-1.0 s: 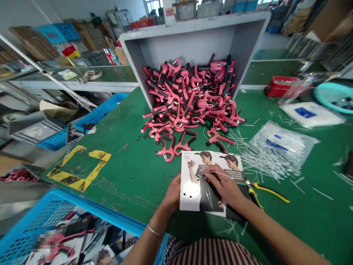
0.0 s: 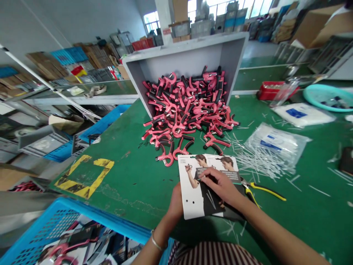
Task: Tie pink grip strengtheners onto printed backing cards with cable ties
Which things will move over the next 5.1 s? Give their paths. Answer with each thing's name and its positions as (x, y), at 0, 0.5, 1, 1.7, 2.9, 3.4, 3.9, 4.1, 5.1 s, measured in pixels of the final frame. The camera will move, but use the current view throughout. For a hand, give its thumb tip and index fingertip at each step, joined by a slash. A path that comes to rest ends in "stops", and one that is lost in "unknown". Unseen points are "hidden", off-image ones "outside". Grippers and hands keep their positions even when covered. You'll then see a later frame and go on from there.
printed backing card: (201, 186) (200, 185) (200, 185) (211, 182) (218, 195) (223, 192) (219, 195) (218, 193) (217, 198)
white cable tie: (210, 194) (208, 195) (205, 179) (211, 178) hidden hidden hidden hidden hidden
white cable tie: hidden hidden hidden (258, 162) (201, 167) (210, 176) (199, 172) (198, 170) (197, 176)
left hand: (194, 190)/(197, 184) (194, 187)/(193, 190) (184, 180)/(185, 175) (201, 185)/(198, 176) (198, 170)/(203, 171) (199, 180)/(199, 175) (190, 200)/(196, 199) (189, 188)/(193, 187) (196, 186)/(199, 183)
right hand: (204, 178)/(201, 178) (204, 178)/(198, 180) (202, 175)/(202, 178) (258, 162)/(258, 164) (207, 172)/(206, 174) (208, 169)/(208, 171) (202, 171)/(204, 173) (201, 170)/(202, 171) (201, 173)/(199, 175)

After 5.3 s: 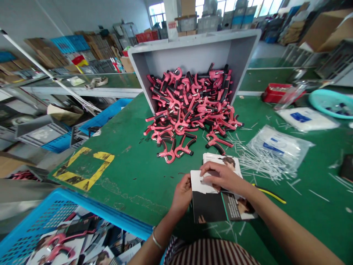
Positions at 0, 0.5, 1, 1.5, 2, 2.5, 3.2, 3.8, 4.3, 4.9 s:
printed backing card: (220, 197) (220, 199) (216, 179) stops
pink grip strengthener: (216, 140) (216, 140) (219, 137) (216, 163) (214, 177) (216, 177) (215, 177) stops
white cable tie: (201, 178) (199, 194) (216, 194) (213, 197) hidden hidden hidden hidden hidden (209, 197)
left hand: (201, 184)/(199, 178) (197, 176)/(197, 176) (201, 190)/(196, 179) (202, 165)/(201, 153) (211, 166)/(214, 163) (215, 171)/(218, 172) (215, 172)/(218, 171) (215, 170)/(217, 173) (221, 205)/(208, 185) (201, 196)/(204, 196)
right hand: (203, 178)/(202, 176) (217, 159)/(214, 161) (224, 139)/(227, 139) (223, 168)/(227, 172) (221, 186)/(217, 184) (218, 173)/(217, 176) (216, 178)/(217, 183) (219, 173)/(216, 172) (224, 183)/(222, 185) (219, 197)/(216, 200)

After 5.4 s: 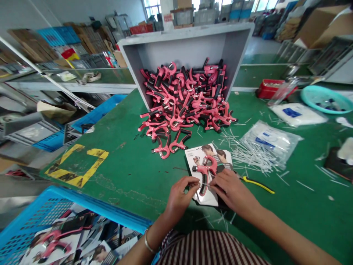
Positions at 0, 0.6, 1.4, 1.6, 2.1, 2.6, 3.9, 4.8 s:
printed backing card: (204, 172) (204, 172) (204, 172) (204, 172) (207, 169) (200, 168) (195, 166) (178, 146)
pink grip strengthener: (206, 170) (206, 170) (206, 170) (206, 170) (207, 167) (199, 162) (197, 163) (178, 146)
yellow-handled cutting pliers: (247, 183) (247, 183) (247, 183) (247, 183) (247, 183) (248, 183) (214, 171) (200, 177)
left hand: (198, 187)/(199, 183) (200, 187)/(198, 179) (201, 188)/(205, 187) (202, 190)/(201, 183) (192, 185)/(193, 180) (189, 171)/(185, 161) (189, 168)/(188, 169) (180, 161)/(177, 154)
right hand: (210, 186)/(212, 189) (211, 187)/(213, 190) (203, 189)/(205, 190) (203, 188)/(204, 189) (210, 188)/(209, 192) (253, 193)/(249, 183) (218, 173)/(213, 165) (199, 184)/(198, 172)

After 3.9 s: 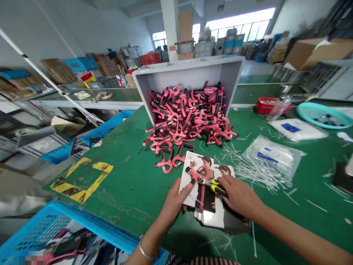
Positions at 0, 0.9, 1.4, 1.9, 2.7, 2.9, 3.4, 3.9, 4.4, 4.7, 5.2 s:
printed backing card: (197, 181) (181, 161) (135, 171) (112, 183) stops
printed backing card: (223, 200) (223, 200) (223, 200) (223, 200) (223, 200) (223, 200) (220, 193) (197, 191) (198, 187) (200, 188) (201, 189)
pink grip strengthener: (200, 179) (181, 161) (136, 169) (111, 181) stops
yellow-handled cutting pliers: (217, 188) (203, 194) (253, 212) (259, 216) stops
white cable tie: hidden hidden hidden hidden (243, 192) (222, 186) (224, 186) (207, 177) (213, 178) (207, 181) (203, 183)
left hand: (192, 184)/(191, 185) (183, 177)/(180, 169) (143, 175)/(142, 174) unknown
right hand: (221, 189)/(216, 181) (202, 201)/(200, 189) (247, 221)/(245, 210) (261, 183)/(258, 183) (239, 186)/(234, 187) (226, 186)/(223, 188) (230, 178)/(230, 181) (204, 178)/(203, 179) (204, 179)/(201, 180) (206, 180)/(205, 181) (206, 181)/(205, 183)

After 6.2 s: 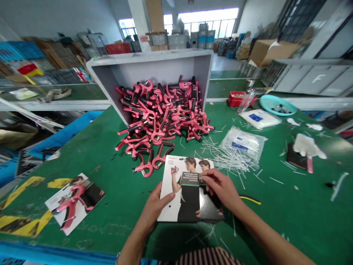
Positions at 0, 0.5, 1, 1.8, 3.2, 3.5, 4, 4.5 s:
printed backing card: (180, 188) (184, 186) (192, 195) (205, 197) (183, 200) (184, 198) (188, 199) (190, 200)
white cable tie: hidden hidden (232, 150) (200, 167) (174, 179) (173, 178) (171, 178) (169, 179)
left hand: (177, 192)/(174, 181) (167, 186)/(168, 180) (171, 183)/(172, 179) (185, 180)/(189, 170) (167, 187)/(166, 182) (164, 183)/(168, 180) (171, 189)/(173, 187) (170, 206)/(174, 205)
right hand: (206, 175)/(204, 175) (232, 154)/(230, 156) (234, 150)/(233, 152) (211, 166)/(212, 167) (180, 171)/(180, 172) (179, 174)/(178, 175) (177, 176)/(177, 178) (181, 174)/(179, 177)

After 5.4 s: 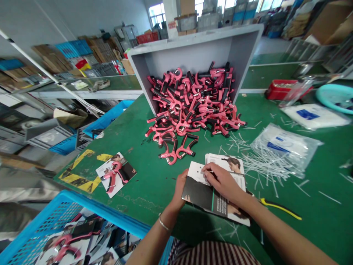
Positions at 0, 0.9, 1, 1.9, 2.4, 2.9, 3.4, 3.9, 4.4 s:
printed backing card: (215, 191) (216, 200) (215, 188) (230, 193) (230, 193) (226, 190) (224, 191) stops
pink grip strengthener: (184, 149) (184, 149) (184, 149) (214, 129) (228, 187) (225, 189) stops
white cable tie: (202, 172) (190, 186) (197, 191) (257, 224) stops
left hand: (196, 176)/(199, 173) (192, 176)/(191, 171) (194, 179)/(191, 171) (192, 174)/(190, 165) (213, 187)/(214, 183) (223, 177)/(228, 173) (227, 183)/(231, 184) (224, 183)/(228, 183) (225, 184)/(228, 184)
right hand: (206, 172)/(203, 173) (215, 160)/(210, 158) (211, 146)/(205, 144) (221, 139)/(222, 139) (247, 197)/(244, 198) (244, 216)/(241, 220) (229, 208)/(224, 209) (227, 190)/(224, 190) (227, 190)/(224, 192)

